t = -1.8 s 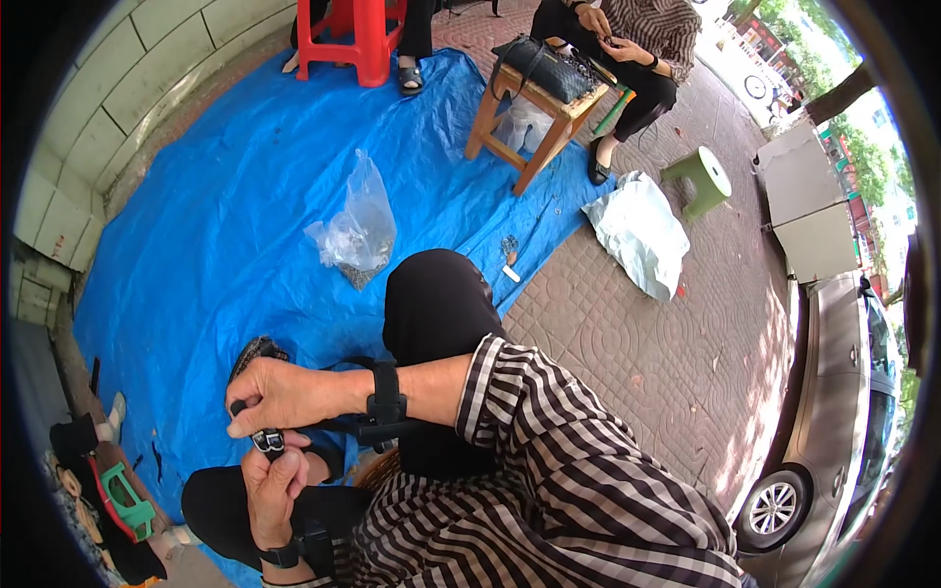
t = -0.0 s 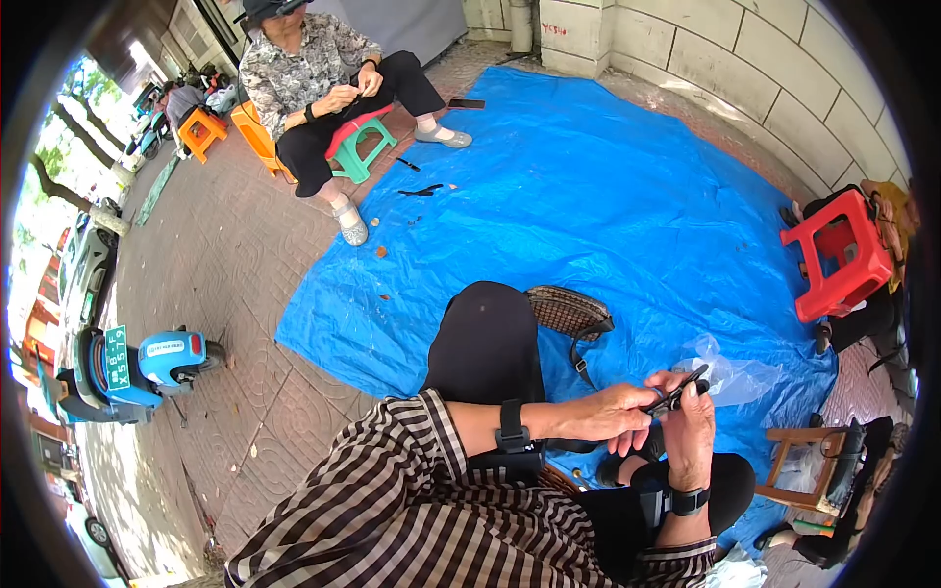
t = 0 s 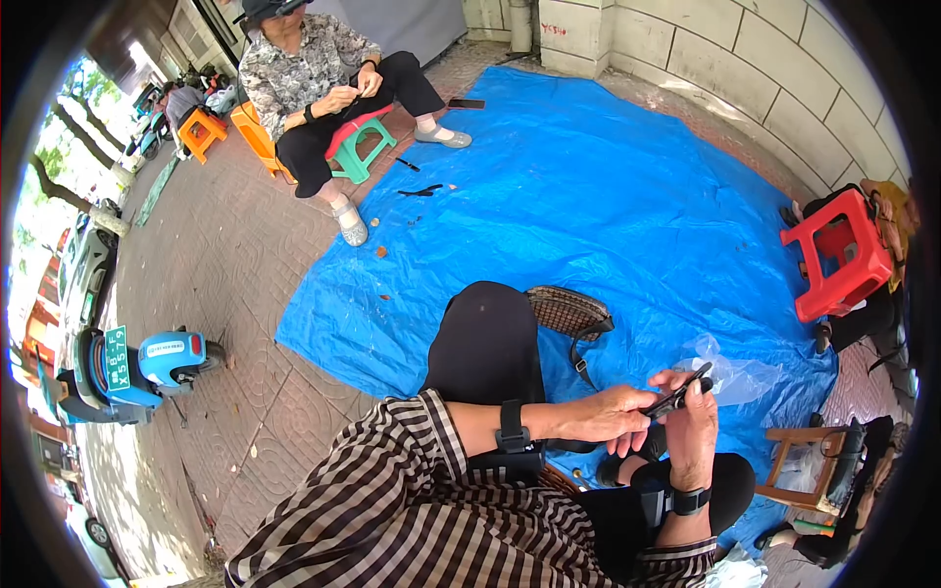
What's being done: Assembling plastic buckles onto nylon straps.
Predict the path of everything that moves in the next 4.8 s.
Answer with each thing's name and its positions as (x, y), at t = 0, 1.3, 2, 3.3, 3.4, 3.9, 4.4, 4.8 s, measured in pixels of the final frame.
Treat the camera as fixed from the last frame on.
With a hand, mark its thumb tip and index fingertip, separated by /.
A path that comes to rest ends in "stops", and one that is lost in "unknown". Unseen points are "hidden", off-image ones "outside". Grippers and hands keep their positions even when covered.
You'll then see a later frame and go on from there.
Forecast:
pair of black straps with buckles: (678, 391) (624, 361) (618, 355) (618, 369) (623, 374) (620, 379) (625, 381) (615, 365)
left hand: (650, 418)/(649, 427) (614, 373)/(622, 376) (621, 376)/(621, 378) (608, 392)/(612, 393) (614, 393)/(618, 393) (610, 390)/(619, 397) (628, 401)/(617, 412) (617, 382)/(619, 383)
right hand: (701, 383)/(676, 385) (637, 362)/(618, 373) (644, 360)/(616, 354) (642, 371)/(612, 362) (645, 369)/(617, 371) (631, 361)/(611, 369) (641, 369)/(610, 367) (649, 353)/(622, 349)

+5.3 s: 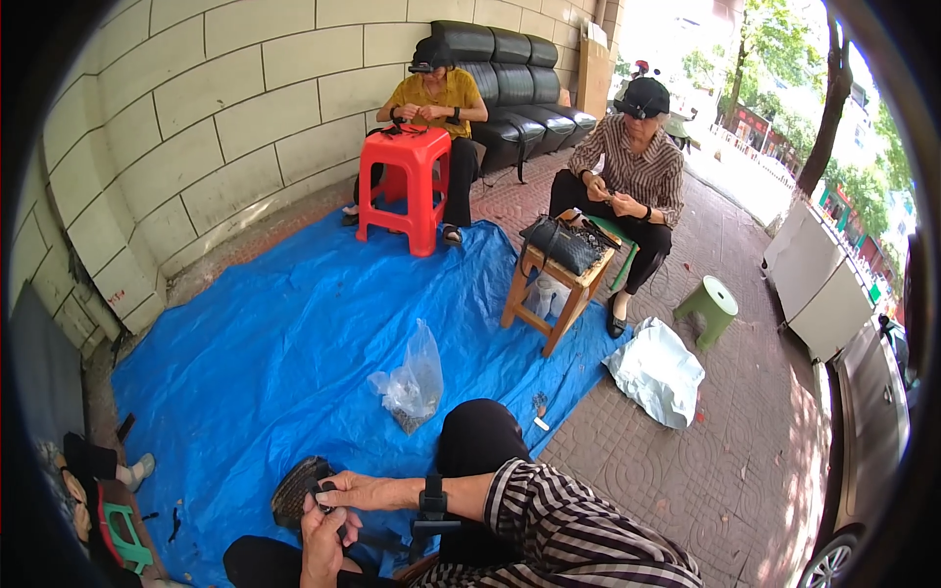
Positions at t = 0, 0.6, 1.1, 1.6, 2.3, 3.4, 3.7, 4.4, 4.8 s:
pair of black straps with buckles: (322, 497) (334, 490) (361, 468) (358, 459) (362, 456) (367, 441) (369, 447) (360, 444) (361, 433)
left hand: (338, 506)/(347, 503) (351, 503)/(356, 495) (372, 484)/(355, 451) (366, 474)/(356, 441) (378, 463)/(358, 433) (370, 463)/(378, 460) (376, 462)/(383, 453) (371, 463)/(380, 454) (380, 470)/(386, 454)
right hand: (321, 492)/(314, 510) (329, 490)/(326, 503) (356, 466)/(353, 476) (356, 454)/(352, 465) (352, 454)/(348, 464) (354, 423)/(357, 441) (355, 433)/(361, 449) (359, 437)/(360, 446) (354, 423)/(352, 433)

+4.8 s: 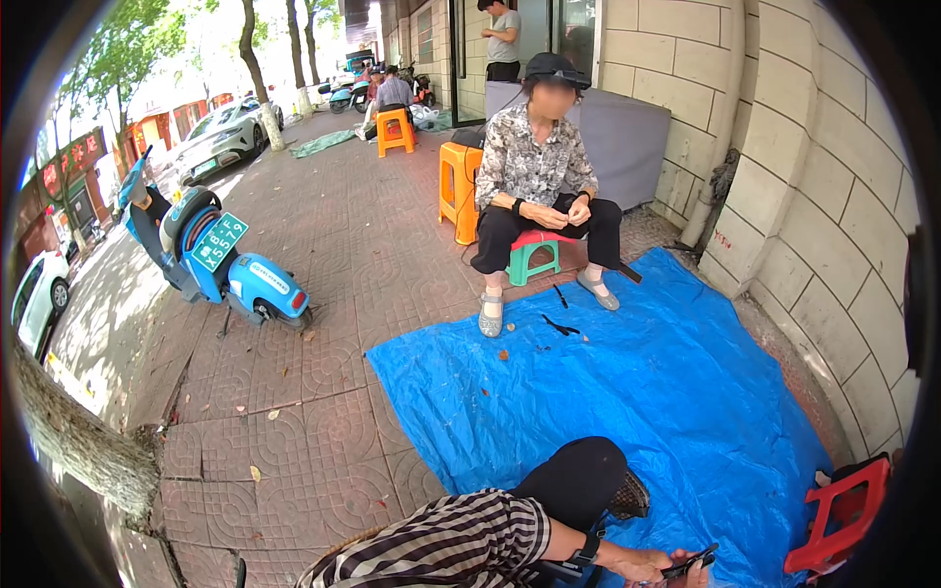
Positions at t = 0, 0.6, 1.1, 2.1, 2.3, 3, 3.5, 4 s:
pair of black straps with buckles: (691, 563) (694, 554) (695, 554) (681, 532) (659, 529) (644, 526) (678, 528) (656, 518)
left hand: (657, 580)/(666, 583) (656, 576)/(683, 566) (662, 575)/(693, 556) (662, 526)/(667, 530) (660, 520)/(669, 521) (657, 516)/(665, 516) (665, 529)/(672, 531) (660, 527)/(666, 526)
right hand: (704, 559)/(687, 553) (690, 562)/(681, 556) (682, 561)/(675, 560) (677, 548)/(658, 546) (656, 542)/(636, 544) (627, 540)/(609, 545) (662, 536)/(644, 538) (637, 539)/(616, 544)

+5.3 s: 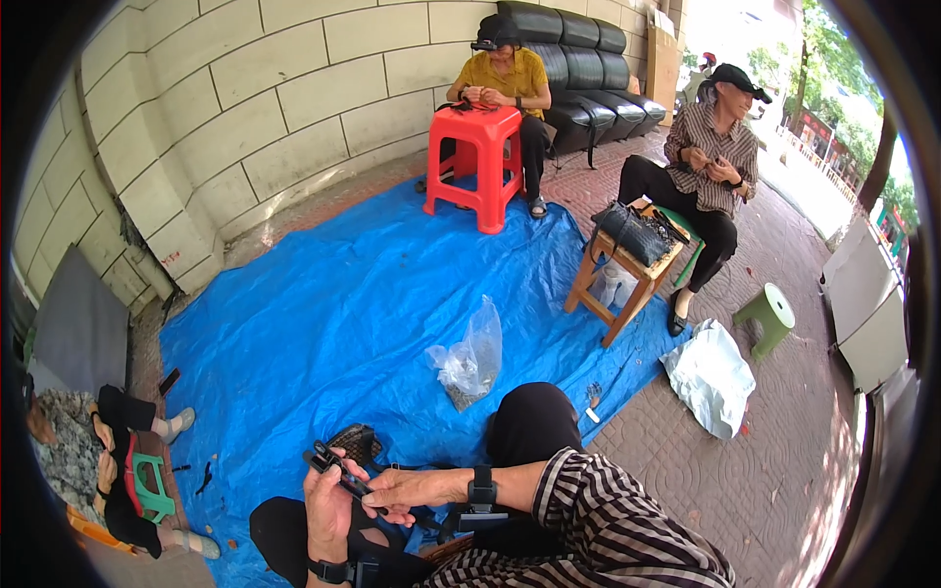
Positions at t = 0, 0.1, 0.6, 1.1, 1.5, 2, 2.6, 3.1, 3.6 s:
pair of black straps with buckles: (338, 470) (338, 470) (327, 466) (353, 466) (397, 465) (356, 461) (337, 476) (343, 466) (312, 469)
left hand: (337, 468)/(339, 452) (337, 466)/(338, 450) (296, 459)/(311, 444) (270, 464)/(300, 435) (301, 452)/(336, 423) (309, 457)/(346, 429) (336, 463)/(328, 432) (347, 458)/(350, 444) (328, 467)/(322, 445)
right hand: (364, 498)/(379, 518) (364, 498)/(378, 518) (359, 494)/(369, 509) (358, 493)/(369, 511) (390, 472)/(411, 497) (373, 490)/(397, 509) (357, 503)/(371, 524) (354, 489)/(358, 503) (345, 490)/(354, 508)

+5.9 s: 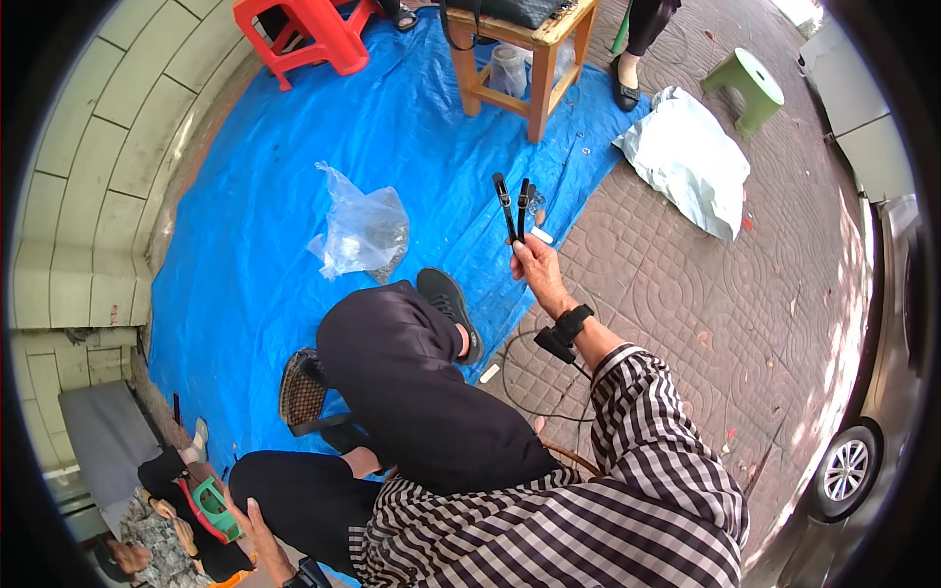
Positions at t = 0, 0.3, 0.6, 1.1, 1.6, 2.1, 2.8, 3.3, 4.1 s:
pair of black straps with buckles: (515, 207) (504, 189) (483, 185) (491, 191) hidden hidden hidden hidden hidden
left hand: (246, 501)/(226, 488) (247, 503)/(226, 490) (248, 501)/(227, 489) (253, 501)/(230, 489) (275, 467)/(246, 457) (276, 490)/(248, 479) (275, 487)/(248, 476) (282, 489)/(250, 478) (231, 474)/(214, 444)
right hand: (514, 243)/(505, 243) (506, 229)/(495, 229) (495, 227)/(484, 226) (490, 230)/(481, 238) (411, 349)/(412, 356) (390, 402)/(394, 405) (415, 439)/(419, 439) (437, 392)/(438, 390) (532, 347)/(535, 350)

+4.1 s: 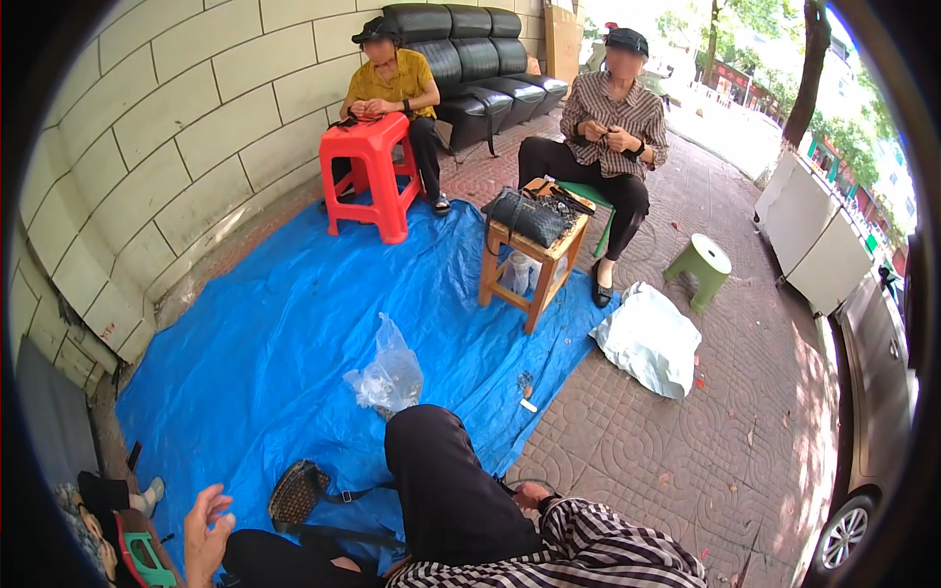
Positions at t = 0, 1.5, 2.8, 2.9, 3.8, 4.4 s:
pair of black straps with buckles: hidden (380, 287) (240, 440) (238, 440) (252, 449) (272, 453)
left hand: (235, 524)/(222, 493) (273, 457)/(281, 445) (245, 448)/(259, 436) (243, 449)/(257, 436) (256, 453)/(263, 436) (275, 459)/(287, 454)
right hand: (512, 497)/(515, 501) (393, 305)/(389, 316) (276, 470)/(278, 482) (276, 474)/(278, 484) (298, 454)/(301, 462) (279, 435)/(283, 446)

